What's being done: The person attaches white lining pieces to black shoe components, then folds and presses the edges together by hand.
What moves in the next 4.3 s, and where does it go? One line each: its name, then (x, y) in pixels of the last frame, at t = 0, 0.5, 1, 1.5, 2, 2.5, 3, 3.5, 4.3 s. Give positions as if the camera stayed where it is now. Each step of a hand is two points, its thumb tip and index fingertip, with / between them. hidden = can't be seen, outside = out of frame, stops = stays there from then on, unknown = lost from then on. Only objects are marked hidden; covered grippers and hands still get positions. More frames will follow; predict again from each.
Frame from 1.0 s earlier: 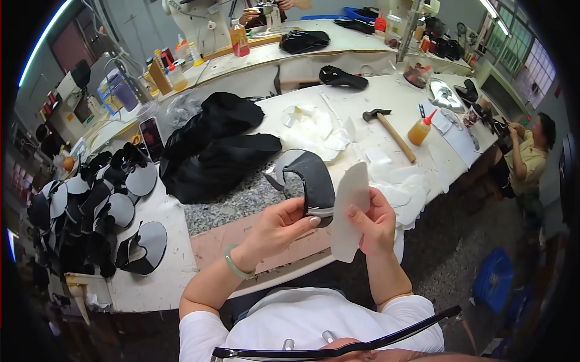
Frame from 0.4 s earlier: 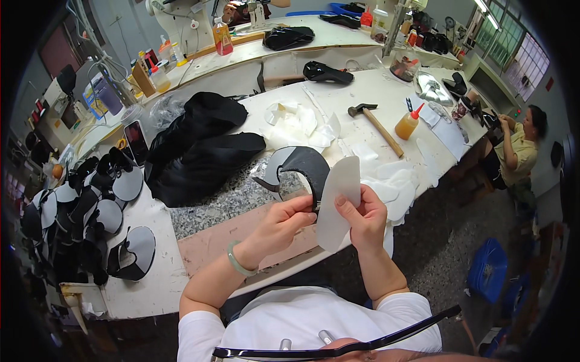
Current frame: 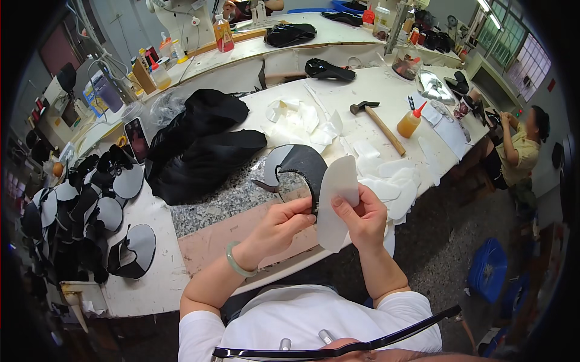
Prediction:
black and grey shoe upper: (303, 167) (296, 176) (273, 202) (264, 207) (257, 211) (251, 214) (249, 209) (245, 202) (241, 201)
white lining piece: (337, 202) (329, 210) (303, 229) (296, 237) (290, 238) (280, 243) (275, 241) (271, 237) (264, 236)
left hand: (312, 219)/(326, 205) (317, 223)/(315, 226) (291, 235)/(293, 240) (285, 246)/(281, 254) (284, 248)/(284, 249) (280, 248)/(278, 238) (269, 249)/(271, 240) (263, 248)/(270, 250) (260, 254)/(261, 245)
right hand: (336, 199)/(338, 192) (326, 210)/(335, 206) (306, 233)/(309, 226) (295, 237)/(296, 228) (290, 238)/(290, 234) (283, 241)/(281, 231) (275, 242)/(274, 204) (275, 243)/(277, 194) (268, 246)/(263, 196)

